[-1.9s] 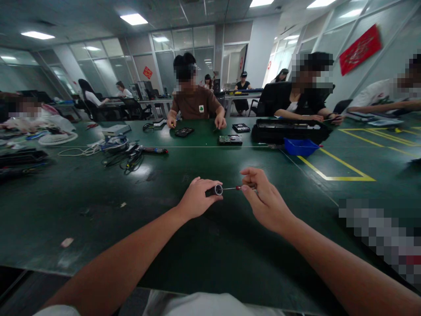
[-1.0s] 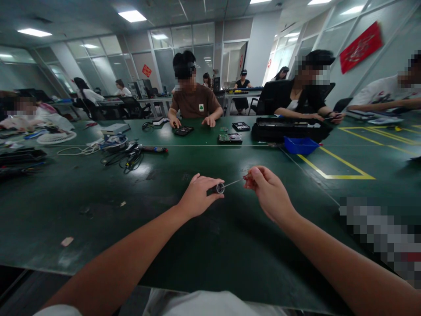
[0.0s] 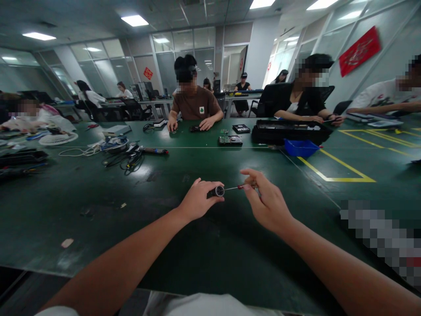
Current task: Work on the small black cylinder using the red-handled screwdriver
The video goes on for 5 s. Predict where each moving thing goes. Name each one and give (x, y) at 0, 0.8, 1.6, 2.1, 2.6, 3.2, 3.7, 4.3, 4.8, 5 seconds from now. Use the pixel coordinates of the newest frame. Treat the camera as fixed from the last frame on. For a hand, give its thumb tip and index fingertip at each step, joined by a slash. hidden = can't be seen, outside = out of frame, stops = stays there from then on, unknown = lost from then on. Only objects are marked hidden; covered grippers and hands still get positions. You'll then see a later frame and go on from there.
right hand: (245, 184)/(238, 174) (252, 171)/(248, 175) (239, 184)/(240, 185) (245, 182)/(238, 179) (243, 183)/(236, 174) (245, 181)/(239, 184) (244, 184)/(240, 180) (243, 183)/(240, 178) (249, 174)/(245, 179) (244, 180)/(241, 182)

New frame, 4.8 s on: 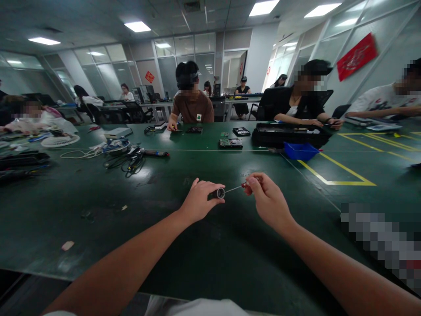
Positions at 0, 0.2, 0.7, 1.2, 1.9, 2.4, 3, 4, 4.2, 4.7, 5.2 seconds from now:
right hand: (250, 177)/(246, 182) (245, 183)/(242, 185) (244, 183)/(241, 185) (246, 182)/(242, 183) (246, 186)/(239, 184) (247, 183)/(242, 179) (249, 176)/(245, 180) (248, 179)/(245, 181) (246, 178)/(243, 182) (249, 176)/(244, 180) (245, 186)/(240, 184)

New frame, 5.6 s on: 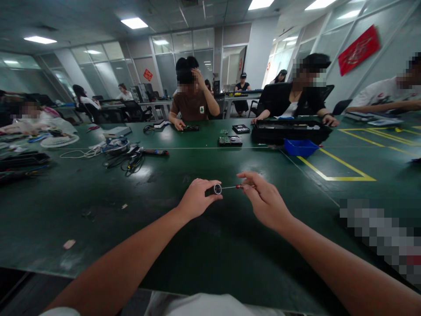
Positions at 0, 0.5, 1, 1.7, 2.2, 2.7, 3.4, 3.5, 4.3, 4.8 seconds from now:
red-handled screwdriver: (239, 187) (239, 188) (248, 180) (241, 184) (240, 184) (240, 185) (238, 187) (239, 187) (242, 187) (244, 186)
right hand: (244, 183)/(237, 177) (242, 184)/(236, 181) (252, 170)/(249, 177) (245, 178)/(243, 183) (245, 180)/(243, 184) (244, 181)/(242, 185) (241, 183)/(240, 187) (241, 183)/(240, 186) (246, 183)/(244, 187) (246, 181)/(246, 184)

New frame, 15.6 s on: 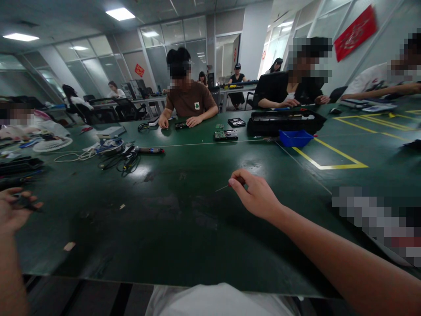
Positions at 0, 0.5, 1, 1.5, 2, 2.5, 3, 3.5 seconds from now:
small black cylinder with silver rim: hidden (194, 174) (220, 189) (219, 188) (219, 188) (219, 191) (217, 186) (216, 187)
red-handled screwdriver: (230, 185) (241, 172) (241, 179) (243, 176) (241, 179) (241, 180) (235, 177) (241, 178)
right hand: (230, 181)/(231, 184) (244, 169)/(243, 169) (245, 173)/(243, 173) (247, 172)/(246, 173) (244, 175)/(243, 176) (250, 178)/(243, 179) (240, 178)/(235, 175) (248, 173)/(243, 172)

